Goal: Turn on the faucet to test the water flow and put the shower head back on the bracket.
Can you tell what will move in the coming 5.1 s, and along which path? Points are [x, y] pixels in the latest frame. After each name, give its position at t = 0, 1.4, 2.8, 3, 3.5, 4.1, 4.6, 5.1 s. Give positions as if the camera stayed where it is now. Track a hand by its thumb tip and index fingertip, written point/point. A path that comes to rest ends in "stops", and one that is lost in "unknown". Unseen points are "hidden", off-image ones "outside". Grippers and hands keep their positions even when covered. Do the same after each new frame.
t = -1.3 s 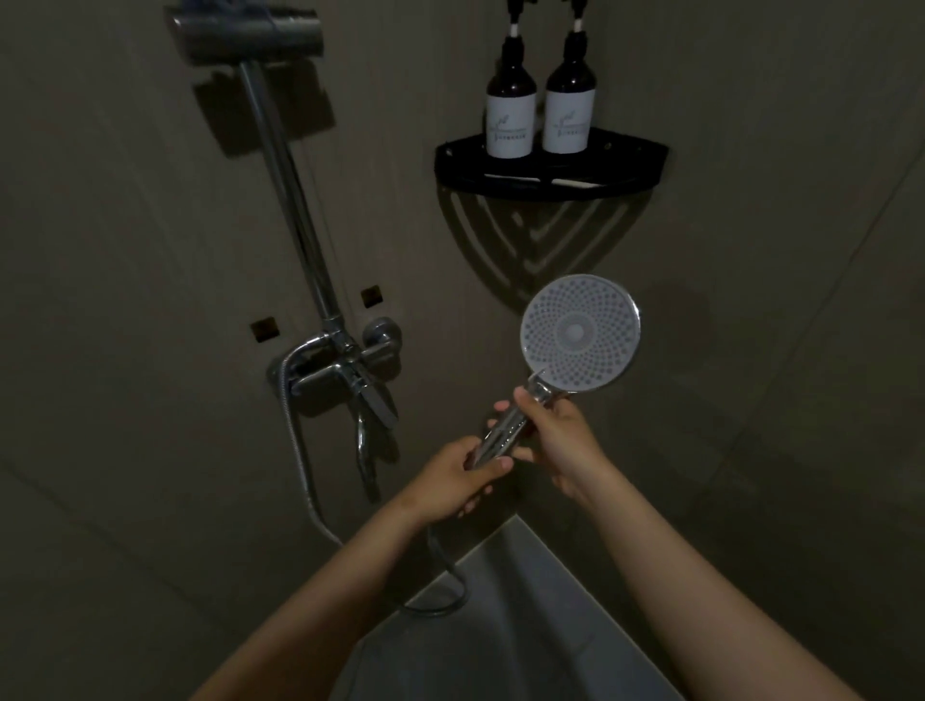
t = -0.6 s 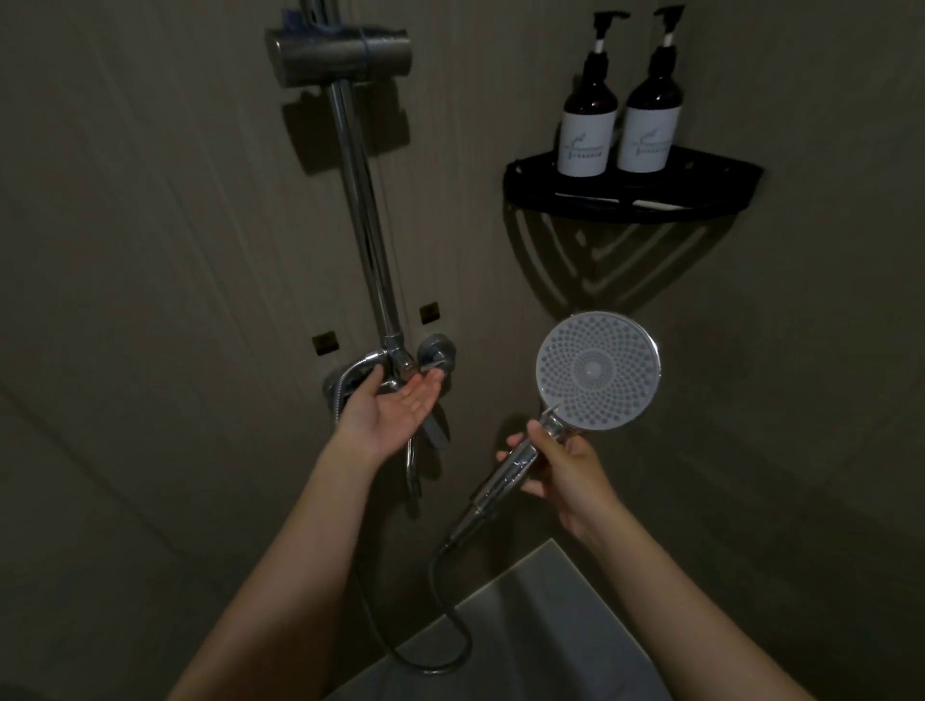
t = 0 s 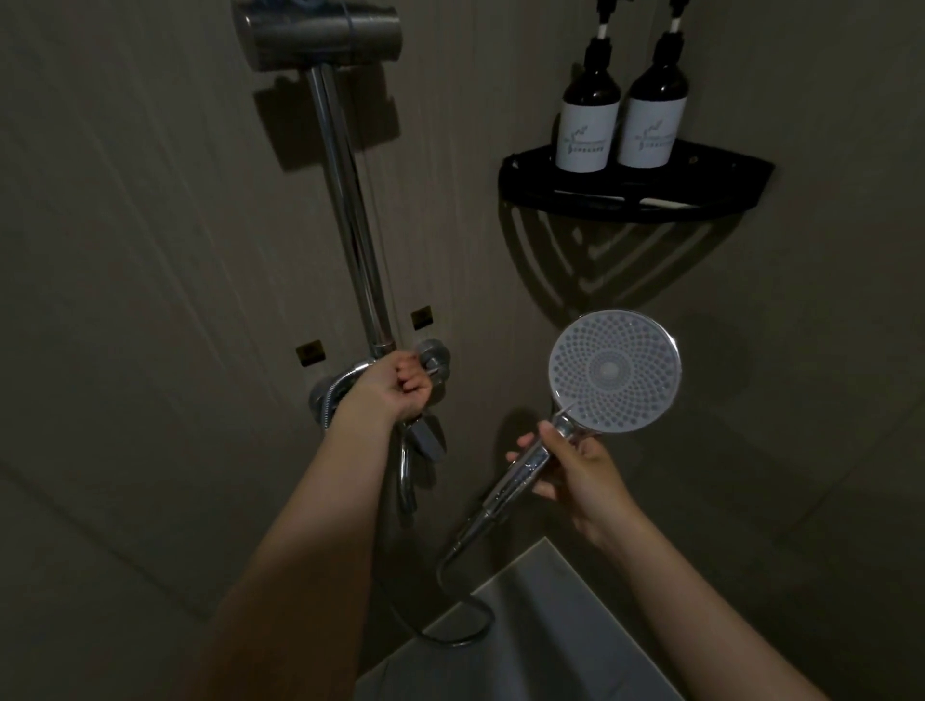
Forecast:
chrome handheld shower head: [581, 406] [588, 408] [578, 424] [584, 428] [586, 442] [581, 476] [582, 532] [602, 531]
flexible metal shower hose: [438, 640] [427, 650] [408, 677] [407, 684] [410, 670] [407, 685] outside [416, 694]
left hand: [418, 356]/[405, 360] [421, 357]/[418, 361] [410, 374]/[424, 378] [427, 372]/[436, 379] [391, 361]/[419, 388] [412, 472]/[434, 471] [424, 449]/[428, 443] [422, 448]/[431, 444]
right hand: [538, 424]/[526, 429] [542, 423]/[530, 426] [533, 438]/[524, 440] [538, 443]/[529, 444] [546, 458]/[541, 464] [555, 508]/[563, 494] [566, 556]/[568, 575] [584, 554]/[584, 566]

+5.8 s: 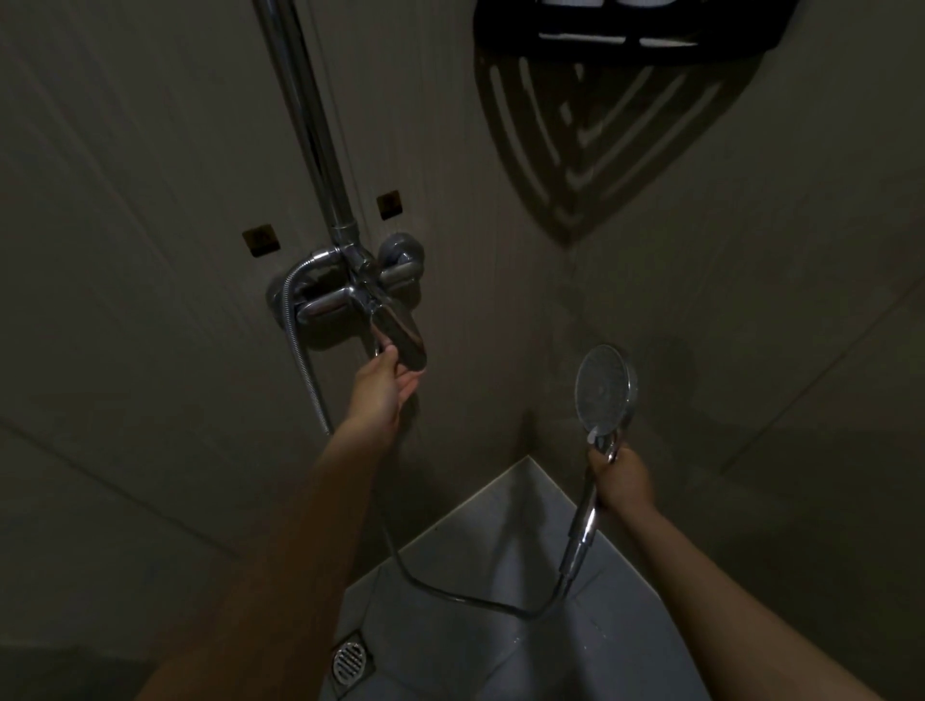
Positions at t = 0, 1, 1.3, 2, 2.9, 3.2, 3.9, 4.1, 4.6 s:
chrome handheld shower head: [604, 428] [632, 425] [631, 423] [622, 418] [621, 415] stops
left hand: [393, 349]/[406, 346] [392, 351]/[401, 349] [412, 368]/[419, 366] [407, 358]/[413, 357] [413, 361]/[417, 358] [413, 360]/[418, 356] [407, 360]/[408, 357] [408, 359]/[409, 357] [425, 372]/[410, 373]
right hand: [588, 448]/[586, 461] [613, 435]/[615, 455] [612, 440]/[619, 446] [604, 442]/[613, 443] [603, 436]/[615, 440] [599, 435]/[611, 433] stops

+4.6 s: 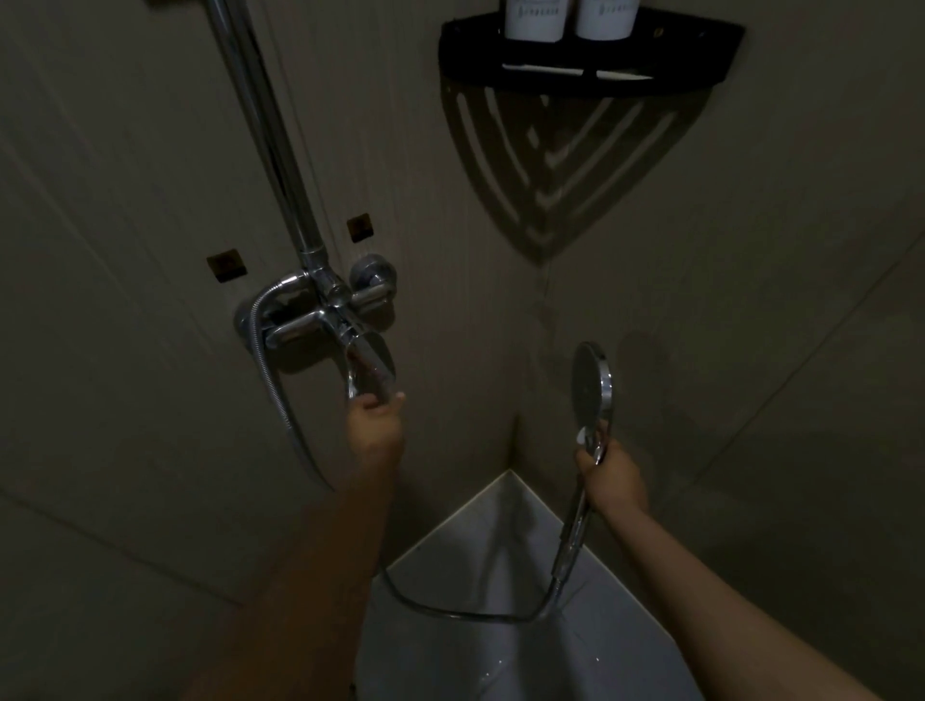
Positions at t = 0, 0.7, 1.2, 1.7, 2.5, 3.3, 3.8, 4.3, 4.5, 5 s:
chrome handheld shower head: [593, 423] [580, 374] [578, 225] outside outside outside outside outside outside outside
flexible metal shower hose: [400, 601] [382, 583] [516, 494] [464, 320] [368, 153] [369, 180] [373, 185] [370, 176] [372, 185] [376, 196]
left hand: [400, 393]/[384, 394] [568, 514]/[563, 504] [568, 384]/[561, 374] [483, 73]/[479, 59] outside outside outside outside outside outside
right hand: [575, 447]/[583, 445] [563, 399]/[564, 397] [548, 273]/[568, 258] outside outside outside outside outside outside outside

